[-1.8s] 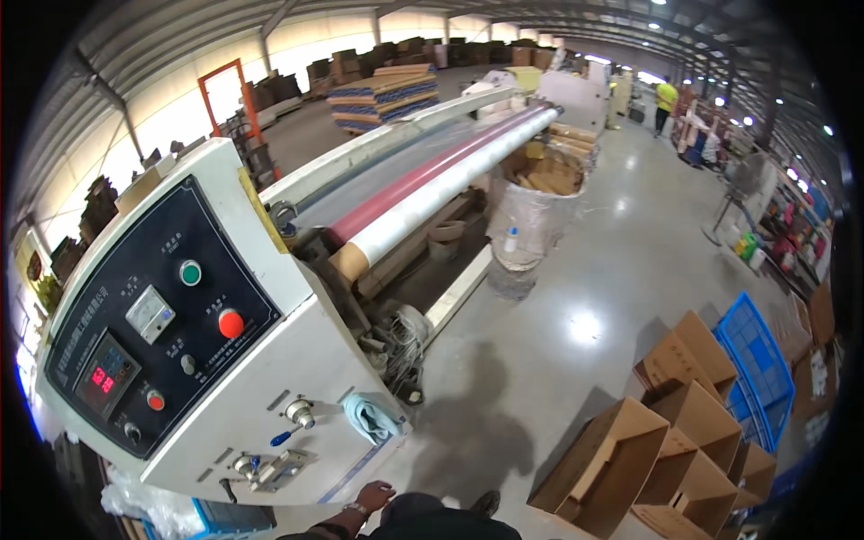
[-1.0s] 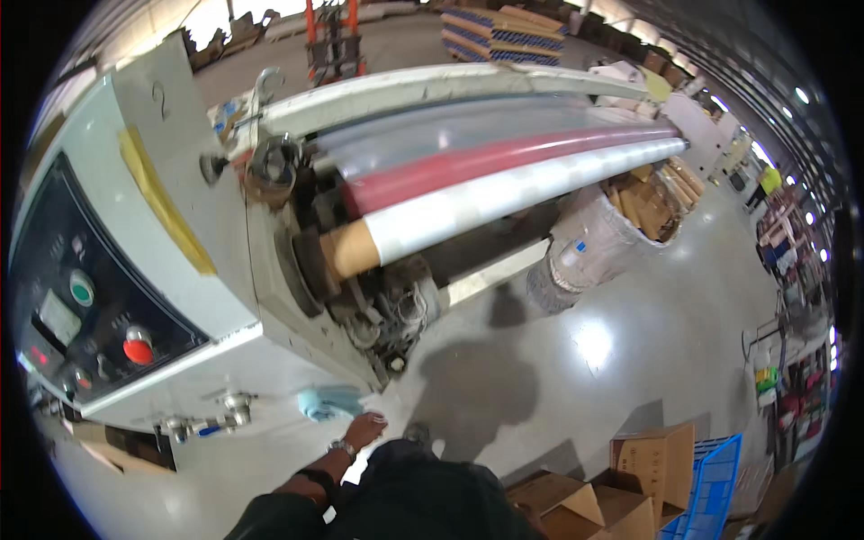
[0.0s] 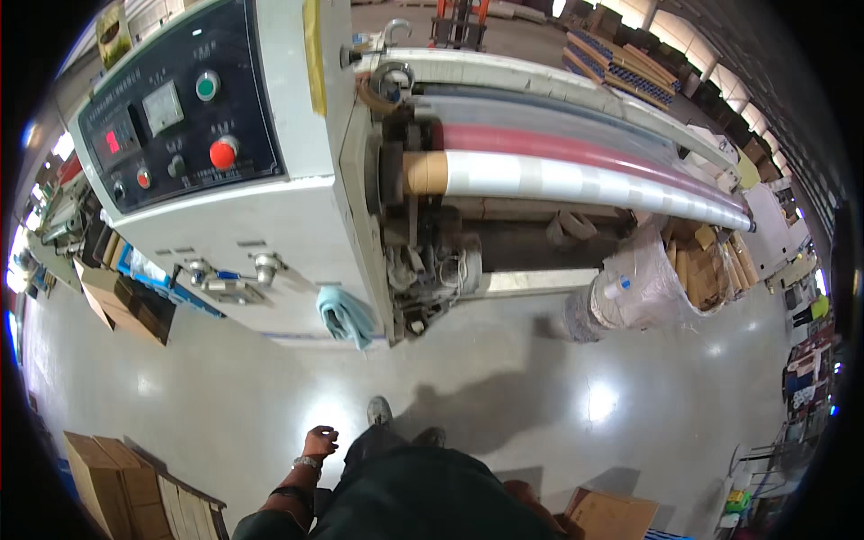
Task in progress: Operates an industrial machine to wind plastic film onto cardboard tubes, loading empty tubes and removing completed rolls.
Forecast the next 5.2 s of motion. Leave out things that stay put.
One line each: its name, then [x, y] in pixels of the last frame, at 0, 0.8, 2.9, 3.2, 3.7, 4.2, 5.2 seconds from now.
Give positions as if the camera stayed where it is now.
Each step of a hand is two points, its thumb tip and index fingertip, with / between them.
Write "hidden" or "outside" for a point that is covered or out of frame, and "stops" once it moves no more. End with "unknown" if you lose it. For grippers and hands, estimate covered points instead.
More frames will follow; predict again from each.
left hand: [339, 443]/[338, 434] [339, 420]/[340, 416] [296, 218]/[282, 197] [299, 196]/[289, 190] [283, 196]/[283, 194] [250, 235]/[247, 228] [212, 287]/[210, 272]
right hand: [502, 491]/[501, 488] [493, 483]/[494, 479] [476, 456]/[475, 453] [486, 444]/[486, 446] [486, 418]/[485, 414] [469, 437]/[470, 435] [304, 323]/[302, 299]

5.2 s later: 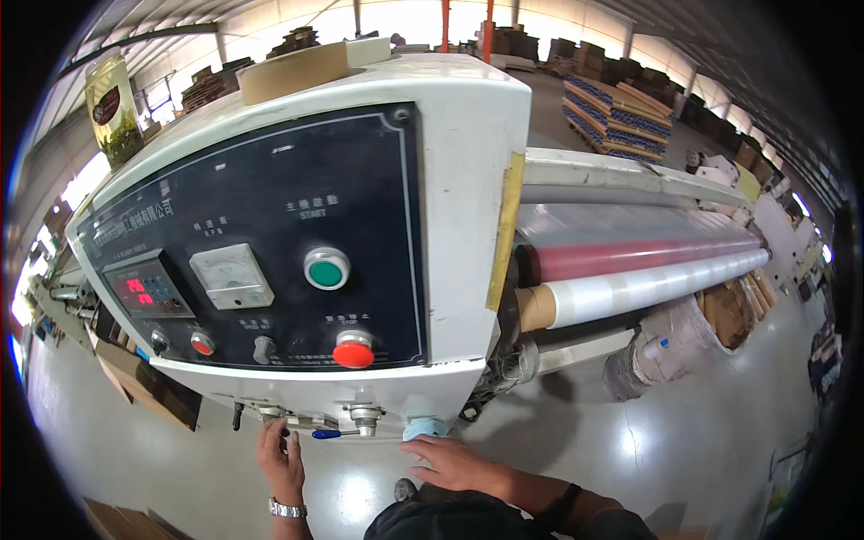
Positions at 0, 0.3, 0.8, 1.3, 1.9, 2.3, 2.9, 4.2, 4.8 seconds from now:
left hand: [291, 438]/[285, 423] [299, 433]/[298, 429] [307, 430]/[303, 429] unknown
right hand: [414, 470]/[404, 446] [346, 461]/[337, 435] [326, 445]/[331, 436] [322, 442]/[330, 437] [321, 442]/[328, 437] [321, 437]/[323, 432] [315, 433]/[316, 425] [333, 433]/[335, 426] [567, 458]/[566, 444]

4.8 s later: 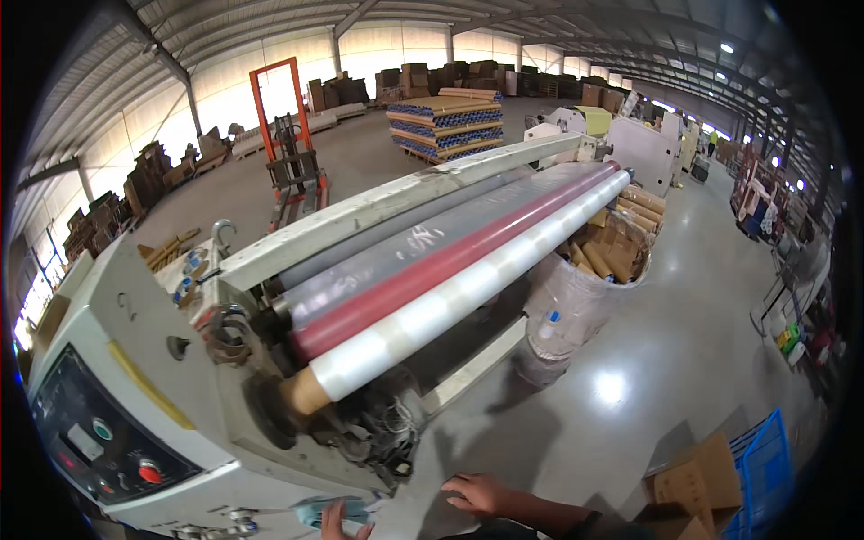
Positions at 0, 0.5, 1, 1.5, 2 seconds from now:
cardboard tube wound with plastic film: [466, 288] [508, 255] [501, 268] [484, 277] [445, 311]
utility knife: hidden [449, 163] [449, 163] [453, 171] [367, 295]
left hand: [359, 523]/[336, 505] [397, 369]/[389, 316] [405, 368]/[390, 324] [339, 329]/[326, 324] [301, 358]/[293, 363]
right hand: [450, 499]/[444, 486] [549, 368]/[546, 355] [494, 192]/[494, 188] [459, 178]/[465, 182] [377, 290]/[371, 294]

